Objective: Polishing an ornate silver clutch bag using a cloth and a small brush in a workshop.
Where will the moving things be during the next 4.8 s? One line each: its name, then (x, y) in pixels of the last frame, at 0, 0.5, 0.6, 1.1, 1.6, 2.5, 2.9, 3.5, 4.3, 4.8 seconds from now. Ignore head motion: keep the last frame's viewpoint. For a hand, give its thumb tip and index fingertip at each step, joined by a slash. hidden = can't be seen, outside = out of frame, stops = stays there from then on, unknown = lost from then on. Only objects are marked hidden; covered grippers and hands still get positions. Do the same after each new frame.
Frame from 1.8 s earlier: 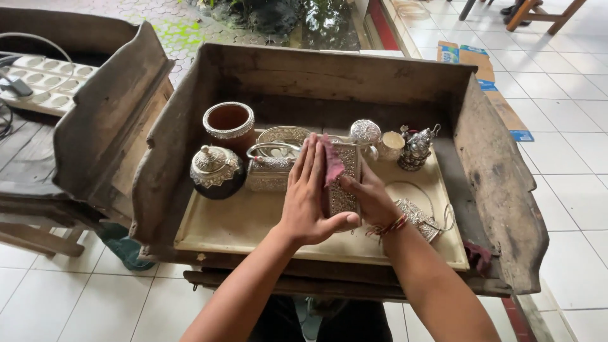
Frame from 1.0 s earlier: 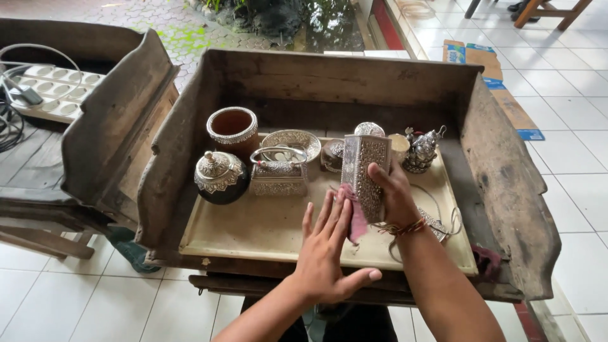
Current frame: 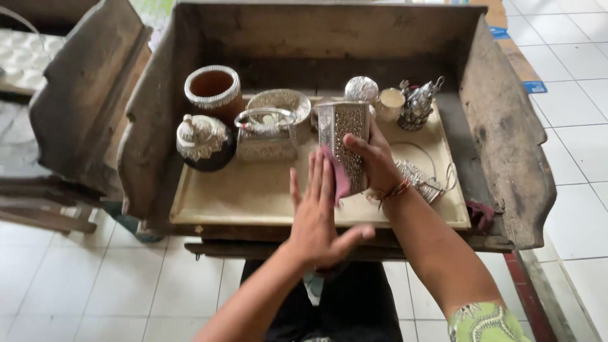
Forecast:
ornate silver clutch bag: (345, 148) (346, 145) (335, 155) (331, 152) (325, 162) (329, 168) (325, 171) (331, 163) (336, 159) (336, 157)
pink polishing cloth: (337, 177) (345, 184) (335, 160) (312, 161) (304, 170) (327, 154) (329, 163) (330, 144) (329, 161) (326, 153)
left hand: (371, 232)/(328, 161) (370, 235)/(332, 166) (365, 201)/(316, 138) (357, 199)/(300, 141) (321, 162)/(312, 149) (322, 172)/(329, 129) (333, 169)/(336, 131) (331, 163)/(327, 121) (345, 158)/(341, 139) (346, 171)/(343, 134)
right hand: (346, 140)/(344, 107) (349, 136)/(346, 108) (337, 151)/(345, 108) (314, 160)/(337, 116) (310, 182)/(335, 131) (308, 183)/(328, 136) (310, 184)/(328, 136) (318, 181)/(338, 138) (313, 180)/(338, 137) (311, 177)/(337, 131)

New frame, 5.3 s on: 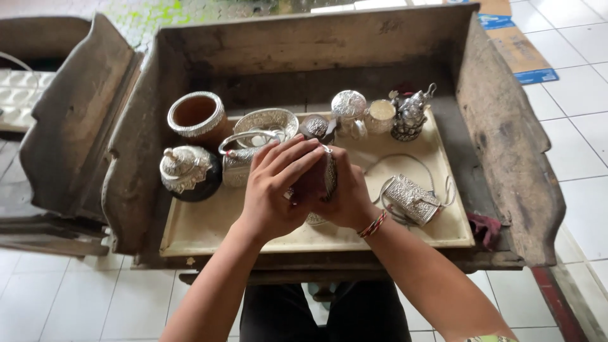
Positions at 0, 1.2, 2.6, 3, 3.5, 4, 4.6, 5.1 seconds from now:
ornate silver clutch bag: (322, 179) (312, 185) (311, 195) (300, 192) (303, 200) (297, 192) (303, 188) (310, 183)
pink polishing cloth: (310, 178) (289, 184) (320, 187) (310, 188) (311, 180) (292, 202) (278, 216) (271, 231)
left hand: (321, 185)/(325, 150) (286, 172)/(299, 156) (313, 184)/(314, 159) (322, 221)/(295, 153) (327, 214)/(302, 171) (321, 227)/(292, 164) (305, 215)/(310, 187) (297, 182)/(300, 157)
right hand: (303, 197)/(322, 150) (290, 206)/(307, 156) (314, 209)/(322, 157) (329, 214)/(312, 178) (324, 204)/(313, 171) (309, 246)/(292, 195) (293, 241)/(283, 216) (283, 240)/(271, 226)

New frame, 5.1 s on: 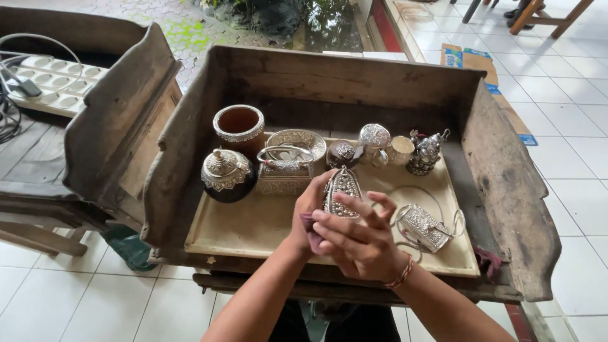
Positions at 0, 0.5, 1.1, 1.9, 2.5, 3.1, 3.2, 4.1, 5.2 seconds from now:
pink polishing cloth: (313, 233) (311, 238) (339, 204) (332, 180) (327, 185) (331, 200) (330, 200) (330, 205) (334, 198)
left hand: (329, 195)/(334, 173) (337, 200)/(332, 173) (348, 224)/(331, 171) stops
right hand: (323, 242)/(313, 228) (304, 251)/(303, 252) (347, 190)/(333, 194) (324, 190)/(330, 192) (323, 187)/(329, 188) (325, 200)/(328, 202) (317, 219)/(321, 219) (320, 203)/(327, 201) (328, 205)/(334, 203)

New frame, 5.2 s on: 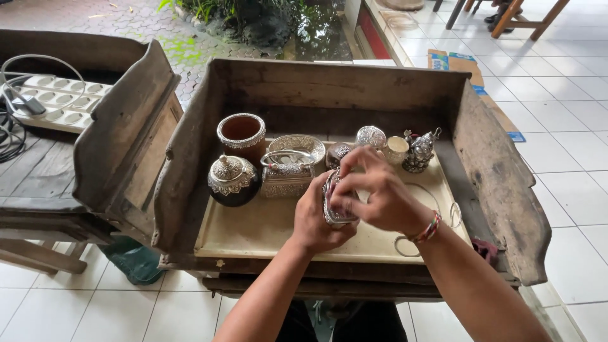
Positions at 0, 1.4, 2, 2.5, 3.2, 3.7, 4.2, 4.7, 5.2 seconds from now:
ornate silver clutch bag: (339, 201) (339, 192) (336, 200) (336, 209) (333, 223) (339, 221) stops
pink polishing cloth: (337, 195) hidden (328, 206) (329, 210) (330, 217) (336, 209) (337, 214) (336, 220) (339, 232)
left hand: (351, 221)/(332, 173) (352, 226)/(339, 178) (351, 222)/(329, 171) (344, 224)/(330, 181) (347, 233)/(327, 190) (362, 239)/(333, 189) (355, 239)/(328, 196) (353, 240)/(334, 197) (352, 243)/(329, 197)
right hand: (332, 201)/(337, 200) (318, 212)/(326, 210) (326, 202)/(329, 196) (330, 227)/(331, 221) (320, 226)/(328, 193) (329, 219)/(342, 183) (317, 228)/(322, 206) (321, 231)/(328, 206) (324, 249)/(327, 207)

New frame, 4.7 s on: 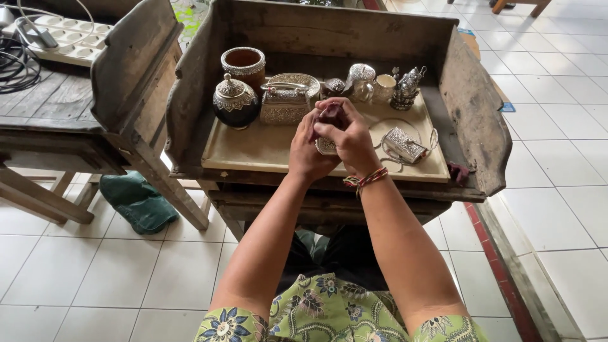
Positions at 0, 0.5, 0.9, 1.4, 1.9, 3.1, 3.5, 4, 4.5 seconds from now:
pink polishing cloth: (328, 117) (330, 125) (329, 137) (332, 122) (329, 128) (340, 141) (336, 141) (341, 122) (353, 114)
right hand: (315, 126)/(321, 104) (317, 140)/(320, 103) (322, 152)/(322, 104) (314, 136)/(318, 107) (318, 145)/(321, 104) (326, 157)/(324, 102) (330, 159)/(320, 108) (336, 124)/(331, 101) (336, 117)/(330, 101)

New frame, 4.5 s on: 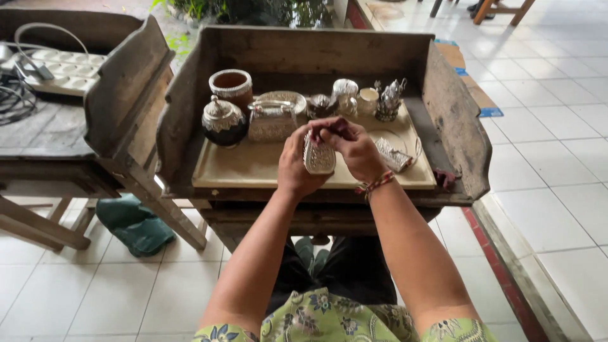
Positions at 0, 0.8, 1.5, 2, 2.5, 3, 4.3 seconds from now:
ornate silver clutch bag: (319, 154) (322, 157) (325, 162) (327, 165) (328, 160) (331, 152) (335, 156)
pink polishing cloth: (333, 129) (326, 131) (330, 143) (333, 142) (341, 126) (349, 141) (369, 142)
left hand: (328, 169)/(311, 126) (333, 165)/(312, 128) (334, 173)/(316, 127) (334, 176)/(319, 131) (332, 176)/(319, 130) (334, 172)/(319, 122) (322, 154)/(319, 142)
right hand: (316, 133)/(310, 119) (310, 129)/(306, 136) (319, 143)/(314, 127) (321, 139)/(318, 136) (343, 122)/(340, 120) (321, 151)/(341, 131) (361, 157)/(361, 133)

